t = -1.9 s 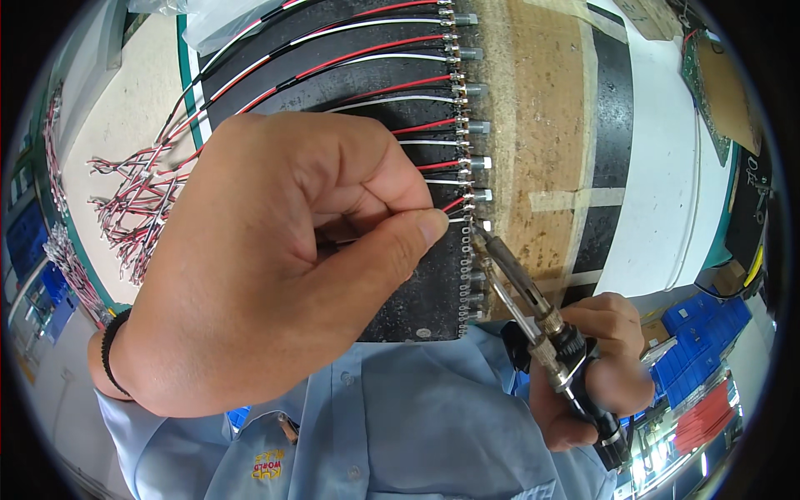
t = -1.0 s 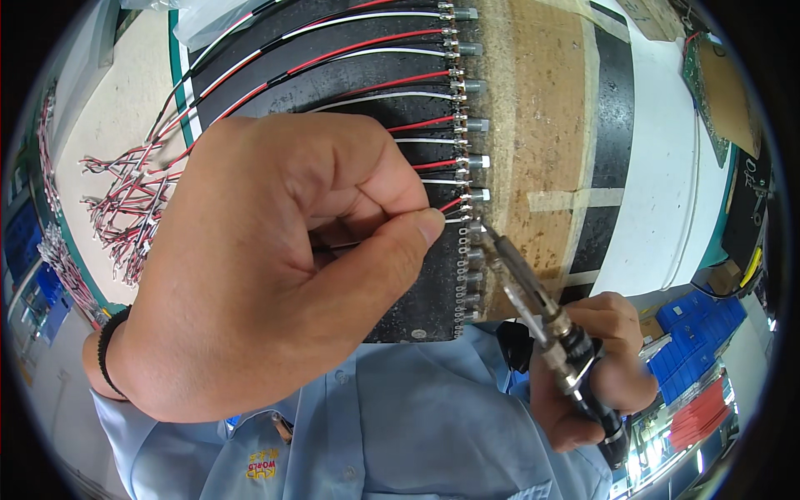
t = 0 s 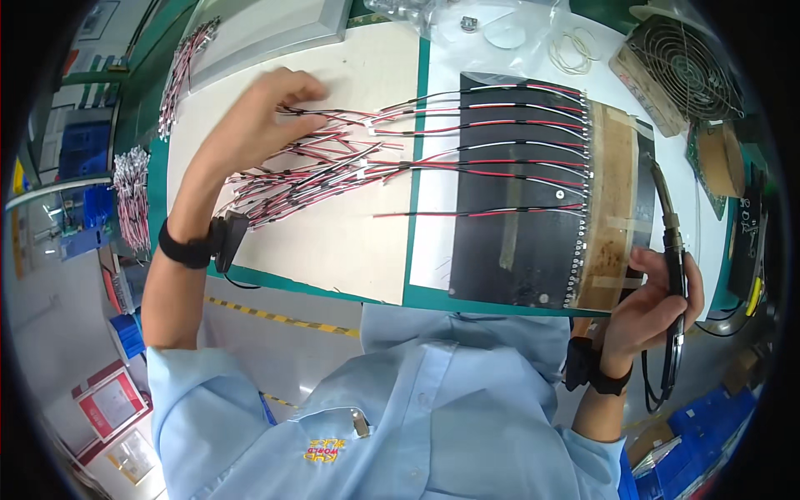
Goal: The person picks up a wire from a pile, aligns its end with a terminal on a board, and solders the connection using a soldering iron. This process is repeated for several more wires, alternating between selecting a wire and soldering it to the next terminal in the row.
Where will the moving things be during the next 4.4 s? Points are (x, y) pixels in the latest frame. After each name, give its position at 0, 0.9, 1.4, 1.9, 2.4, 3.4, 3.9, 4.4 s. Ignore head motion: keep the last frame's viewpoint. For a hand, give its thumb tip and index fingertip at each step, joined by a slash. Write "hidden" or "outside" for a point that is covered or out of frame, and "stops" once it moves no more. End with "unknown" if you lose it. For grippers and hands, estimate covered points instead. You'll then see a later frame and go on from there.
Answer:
black soldering iron with solder feeder: (674, 256) (573, 230) (539, 217) (610, 246) (638, 297) (642, 296) (663, 297) (628, 326)
red and white wire pair: hidden (416, 238) (386, 224) (517, 266) (561, 338) (566, 318) (566, 237) (570, 230)
left hand: (314, 108)/(315, 91) (382, 238)/(376, 231) (330, 217)/(337, 171) (485, 272)/(477, 262) (553, 332)/(543, 329) (547, 321)/(540, 313) (560, 233)/(541, 243) (561, 229)/(546, 235)
right hand: (682, 305)/(688, 254) (494, 272)/(552, 220) (475, 245)/(508, 221) (528, 279)/(586, 240) (566, 340)/(626, 300) (567, 335)/(624, 310) (615, 348)/(668, 303) (617, 417)/(655, 334)

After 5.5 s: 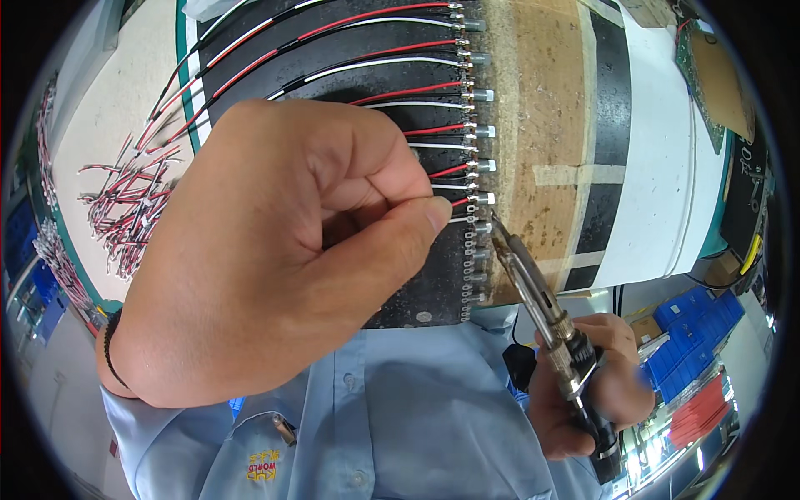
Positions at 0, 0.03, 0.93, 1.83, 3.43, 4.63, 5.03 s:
black soldering iron with solder feeder: (569, 347) (569, 348) (559, 342) (570, 352) (555, 345) (657, 265) (661, 246)
red and white wire pair: (458, 210) (458, 210) (461, 209) (460, 207) (459, 210) (451, 181) (323, 211)
left hand: (428, 211)/(408, 230) (430, 212)/(410, 230) (416, 212)/(402, 230) (429, 212)/(413, 231) (411, 227)/(397, 237) (424, 208)/(398, 212) (136, 194)/(114, 162)
right hand: (546, 470)/(603, 379) (547, 470)/(603, 380) (547, 460)/(596, 371) (556, 467)/(608, 378) (543, 456)/(586, 372) (652, 363)/(683, 241) (658, 316)/(684, 222)

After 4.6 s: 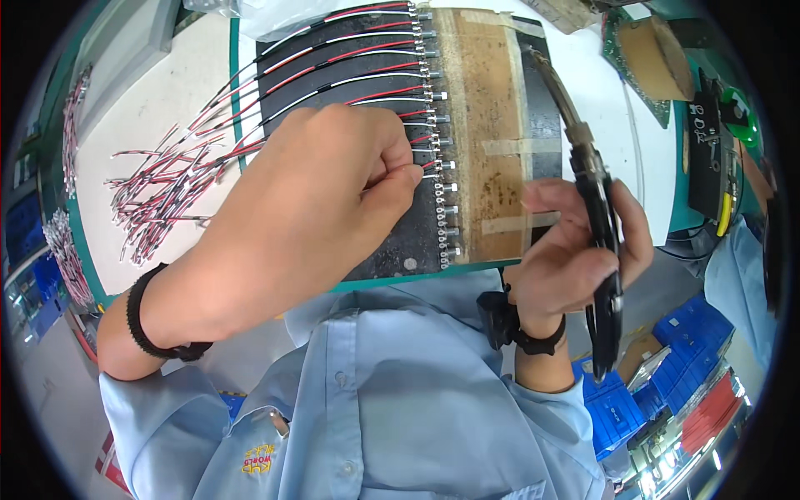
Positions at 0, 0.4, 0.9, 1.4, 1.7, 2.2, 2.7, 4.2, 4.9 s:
black soldering iron with solder feeder: (592, 194) (597, 186) (612, 175) (607, 196) (635, 218) (531, 253) (550, 269) (516, 253) (509, 284)
red and white wire pair: (428, 170) (330, 192) stops
red and white wire pair: hidden hidden hidden hidden (126, 183) (419, 313) (437, 331) (400, 314) (408, 310)
left hand: (405, 175)/(387, 181) (189, 157)/(175, 130) (211, 235)/(201, 217) (208, 232)/(204, 221) (127, 203)/(127, 187) (388, 322)/(384, 315) (428, 337)/(418, 336) (377, 317)/(376, 310) (391, 307)/(377, 308)
right hand: (613, 269)/(617, 178) (610, 237)/(618, 167) (624, 237)/(629, 176) (609, 217)/(621, 165) (628, 269)/(655, 188) (432, 328)/(489, 272) (450, 334)/(499, 301) (425, 312)/(472, 273) (422, 318)/(479, 278)

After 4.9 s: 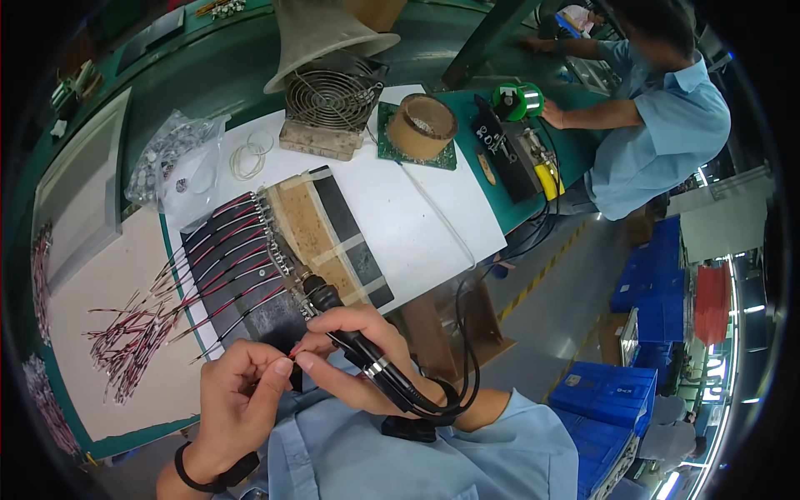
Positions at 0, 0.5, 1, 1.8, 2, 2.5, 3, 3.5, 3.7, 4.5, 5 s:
black soldering iron with solder feeder: (340, 322) (398, 282) (370, 332) (364, 329) (369, 327) (373, 329) (363, 333) (366, 334) (376, 330) (365, 337) (367, 340)
red and white wire pair: (294, 359) (298, 306) (302, 312) stops
left hand: (285, 361)/(281, 368) (283, 313)/(279, 322) stops
right hand: (305, 363)/(315, 322) (377, 355)/(409, 283) (395, 386)/(385, 324) (389, 377)/(375, 324) (395, 377)/(381, 319) (398, 381)/(386, 323) (385, 381)/(374, 329) (391, 380)/(379, 327) (398, 381)/(387, 322) (390, 387)/(378, 332) (392, 387)/(379, 333)

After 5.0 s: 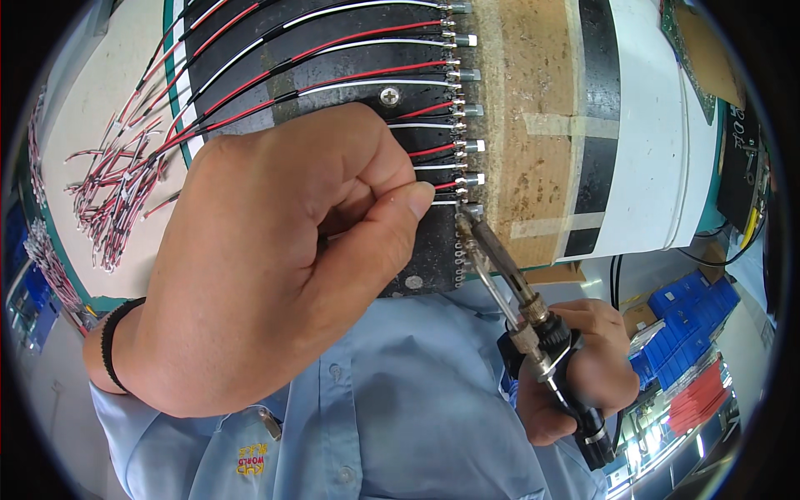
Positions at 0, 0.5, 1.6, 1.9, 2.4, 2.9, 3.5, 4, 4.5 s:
black soldering iron with solder feeder: (545, 335) (584, 329) (653, 190) (686, 227) (578, 351) (598, 323) (572, 310) (565, 334) (574, 305)
red and white wire pair: (444, 194) (444, 191) (316, 179) stops
red and white wire pair: hidden hidden (109, 136) (54, 149) (267, 390) (448, 363) (418, 383) (425, 373) (437, 339)
left hand: (405, 198)/(385, 210) (406, 201)/(384, 212) (97, 150)/(93, 144) (52, 192)/(52, 187) (283, 380)/(264, 364) (421, 384)/(413, 373) (396, 391)/(398, 372) (389, 372)/(382, 354) (411, 358)/(402, 342)
right hand: (540, 444)/(581, 361) (571, 447)/(624, 345) (660, 240)/(669, 170) (671, 294)/(713, 209) (422, 381)/(519, 366) (469, 385)/(560, 342) (455, 359)/(520, 340) (445, 379)/(524, 356) (452, 346)/(545, 342)

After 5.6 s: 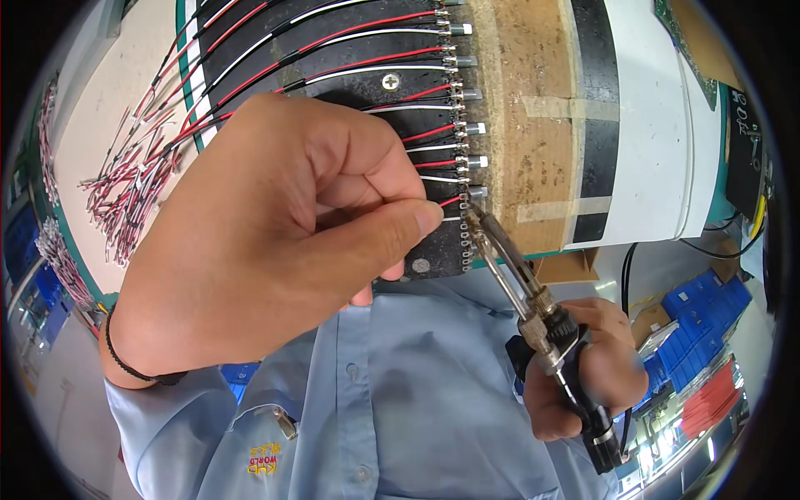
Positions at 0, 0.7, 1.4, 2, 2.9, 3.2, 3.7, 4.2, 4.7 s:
black soldering iron with solder feeder: (556, 331) (565, 329) (558, 336) (553, 333) (555, 332) (575, 337) (567, 346) (578, 332) (601, 254)
right hand: (533, 442)/(588, 356) (551, 445)/(602, 352) (542, 446)/(589, 362) (537, 441)/(585, 359) (547, 446)/(590, 358) (559, 453)/(609, 357) (550, 460)/(603, 368) (554, 447)/(614, 359) (561, 414)/(634, 320)

